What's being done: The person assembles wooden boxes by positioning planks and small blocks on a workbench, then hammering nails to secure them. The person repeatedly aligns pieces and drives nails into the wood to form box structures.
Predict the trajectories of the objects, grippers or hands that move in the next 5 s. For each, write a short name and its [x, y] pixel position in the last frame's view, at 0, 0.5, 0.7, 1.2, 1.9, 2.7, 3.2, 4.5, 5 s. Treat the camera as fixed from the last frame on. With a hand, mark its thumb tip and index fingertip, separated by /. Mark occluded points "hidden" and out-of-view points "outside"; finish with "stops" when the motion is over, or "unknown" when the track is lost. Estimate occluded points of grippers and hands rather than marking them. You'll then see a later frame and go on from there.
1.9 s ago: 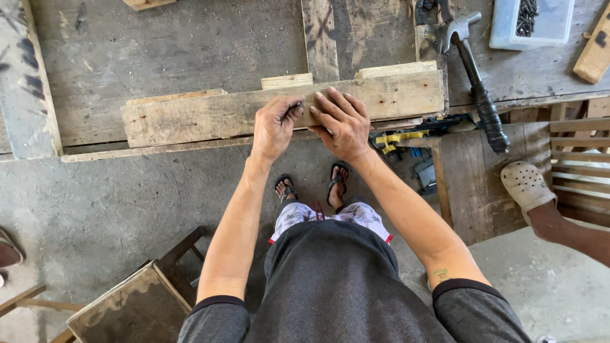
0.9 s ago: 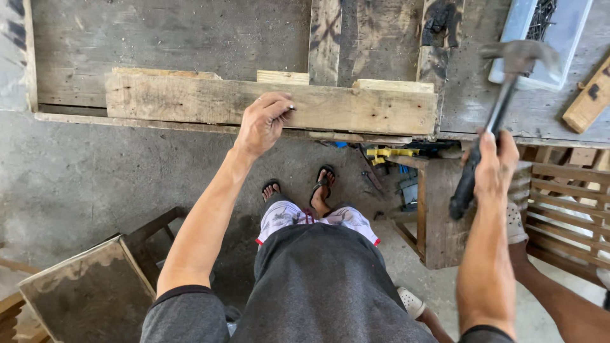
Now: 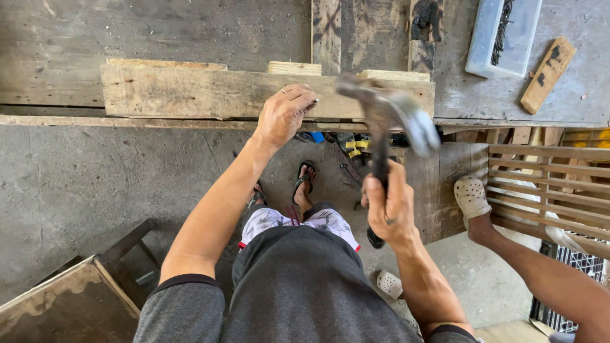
claw hammer with black grip: [380, 152] [363, 152] [364, 152] [365, 152] [379, 152] [532, 254] [505, 217] [454, 160] [453, 132]
left hand: [309, 105]/[315, 97] [300, 103]/[313, 97] [294, 62]/[293, 48] [301, 72]/[288, 66] [308, 72]/[297, 59] [306, 69]/[293, 66] [304, 69]/[291, 68] [273, 54]/[268, 38] [488, 44]/[491, 41]
right hand: [367, 175]/[371, 163] [358, 168]/[368, 165] [358, 166]/[370, 166] [362, 168]/[370, 168] [376, 171]/[377, 165] [510, 249]/[477, 212] [478, 207]/[472, 183] [434, 167]/[432, 172] [426, 150]/[430, 153]

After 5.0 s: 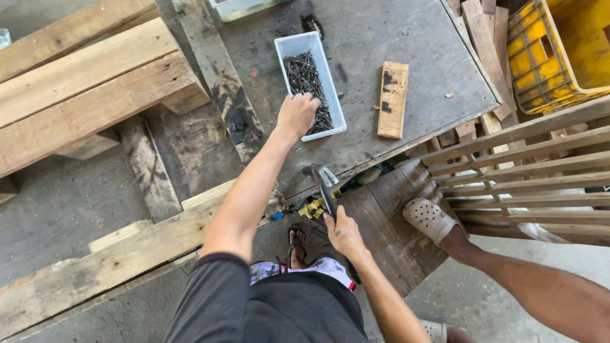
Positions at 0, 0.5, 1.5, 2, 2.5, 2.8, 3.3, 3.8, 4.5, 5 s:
claw hammer with black grip: [327, 198] [328, 200] [346, 205] [338, 233] [290, 246] [269, 241] [283, 276] [292, 320] outside outside
small metal nail: hidden hidden [259, 333] [195, 217] [207, 212] stops
left hand: [315, 110]/[317, 106] [317, 99]/[319, 102] outside/[252, 337] [200, 221]/[201, 216] [212, 213]/[211, 210] [212, 214]/[214, 210] [168, 209]/[169, 196] [163, 214]/[161, 200] stops
right hand: [327, 216]/[337, 214] [326, 216]/[335, 215] [338, 212]/[345, 217] [332, 240]/[333, 248] [284, 270]/[289, 269] [261, 269]/[274, 266] [256, 308]/[262, 288] [276, 332]/[279, 297] outside/[292, 302] outside/[360, 312]

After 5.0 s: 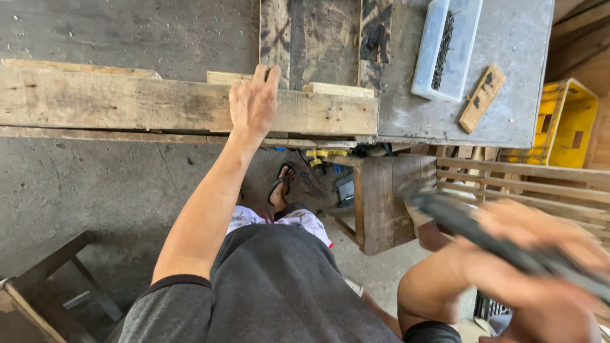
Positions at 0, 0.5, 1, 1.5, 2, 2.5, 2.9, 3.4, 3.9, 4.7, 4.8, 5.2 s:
claw hammer with black grip: [529, 259] [441, 170] [355, 162] [352, 163] [354, 158] [351, 158] [350, 162] [330, 156] [285, 137] [392, 167] [325, 145] [427, 216]
small metal nail: hidden hidden hidden hidden [183, 138] [204, 93] [211, 81] [213, 85] [219, 90] [224, 91] stops
left hand: [266, 83]/[274, 70] [268, 81]/[275, 65] [268, 88]/[276, 68] [158, 116]/[159, 99] [182, 142]/[176, 142] [195, 93]/[197, 86] [217, 85]/[215, 73] [228, 86]/[218, 79] [237, 88]/[221, 75] [172, 61]/[156, 30] [164, 62]/[156, 58] [166, 66]/[158, 50]
right hand: [571, 279]/[552, 232] [419, 194]/[408, 180] [344, 173]/[348, 180] [346, 169]/[342, 176] [350, 166]/[344, 174] [345, 167]/[341, 174] [342, 168]/[337, 177] [322, 175]/[320, 177] [281, 152]/[298, 160] [335, 194]/[327, 175] [300, 163]/[297, 164] [380, 193]/[372, 156]

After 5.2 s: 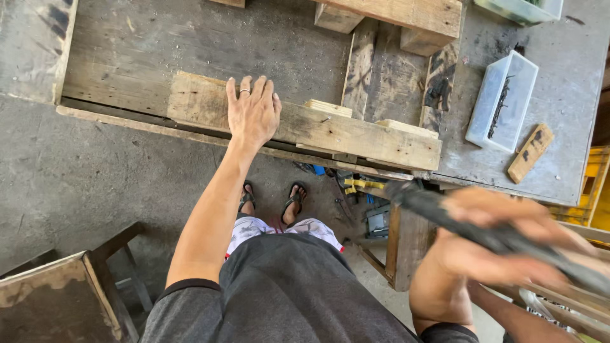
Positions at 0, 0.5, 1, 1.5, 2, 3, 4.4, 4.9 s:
claw hammer with black grip: [515, 243] [506, 206] [459, 169] [398, 168] [349, 177] [406, 186] [400, 170] [409, 195]
small metal nail: hidden hidden hidden hidden hidden hidden [344, 108] [219, 110]
left hand: [274, 94]/[267, 81] [277, 95]/[269, 80] [279, 96]/[270, 79] [279, 97]/[271, 80] [283, 98]/[274, 78] [278, 86]/[274, 67] [351, 118]/[348, 104] [228, 112]/[223, 106]
right hand: [468, 219]/[463, 187] [491, 212]/[466, 190] [450, 187]/[432, 181] [387, 184]/[383, 185] [339, 187]/[342, 189] [400, 197]/[402, 200] [395, 179]/[392, 184] [399, 200]/[397, 205]

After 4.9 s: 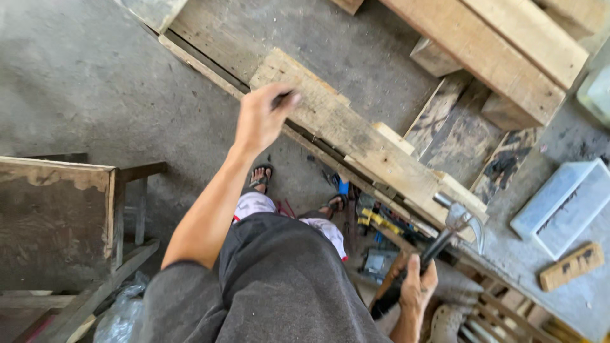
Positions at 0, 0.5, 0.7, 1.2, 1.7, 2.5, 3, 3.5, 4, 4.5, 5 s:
claw hammer with black grip: [428, 255] [373, 223] [398, 157] [387, 150] [399, 142] [406, 215] [385, 218] [324, 227] [325, 206] [322, 215] [338, 236]
small metal nail: [288, 94] hidden hidden hidden hidden hidden [356, 144] [319, 103] [317, 103] [317, 103] [325, 121]
left hand: [295, 99]/[292, 93] [354, 81]/[346, 85] [348, 79]/[344, 80] [351, 80]/[345, 81] [348, 86]/[343, 87] [346, 88]/[338, 92] [360, 149]/[362, 141] [322, 108]/[320, 101] [321, 108]/[320, 104] [322, 108]/[319, 103] [325, 125]/[327, 120]
right hand: [416, 255]/[411, 259] [367, 235]/[365, 232] [392, 158]/[388, 164] [384, 148]/[383, 155] [393, 139]/[390, 148] [390, 217]/[390, 222] [368, 223]/[370, 230] [324, 236]/[336, 228] [320, 216]/[334, 215] [319, 221]/[332, 220] [326, 246]/[333, 242]

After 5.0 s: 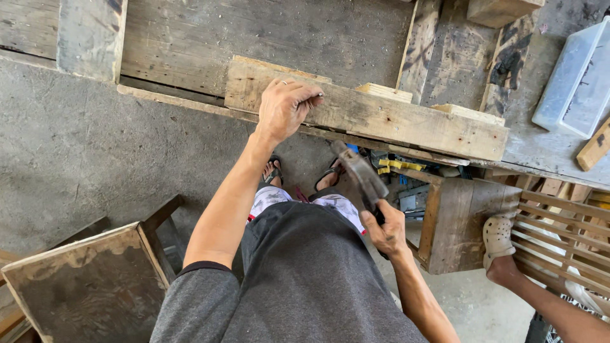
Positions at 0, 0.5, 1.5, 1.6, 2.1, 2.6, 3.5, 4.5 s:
claw hammer with black grip: [372, 198] [477, 197] [384, 158] [434, 160] [373, 159] [365, 161] [539, 262] [429, 144]
left hand: [319, 100]/[320, 94] [315, 100]/[321, 94] [311, 102]/[321, 98] [293, 79]/[305, 72] [275, 54]/[268, 61] [278, 60]/[270, 63] [279, 52]/[272, 56] [280, 56]/[274, 55]
right hand: [365, 212]/[369, 205] [435, 218]/[429, 191] [380, 174]/[374, 175] [425, 194]/[411, 177] [368, 171]/[365, 175] [360, 165]/[360, 172] [549, 283]/[559, 253] [400, 169]/[394, 161]

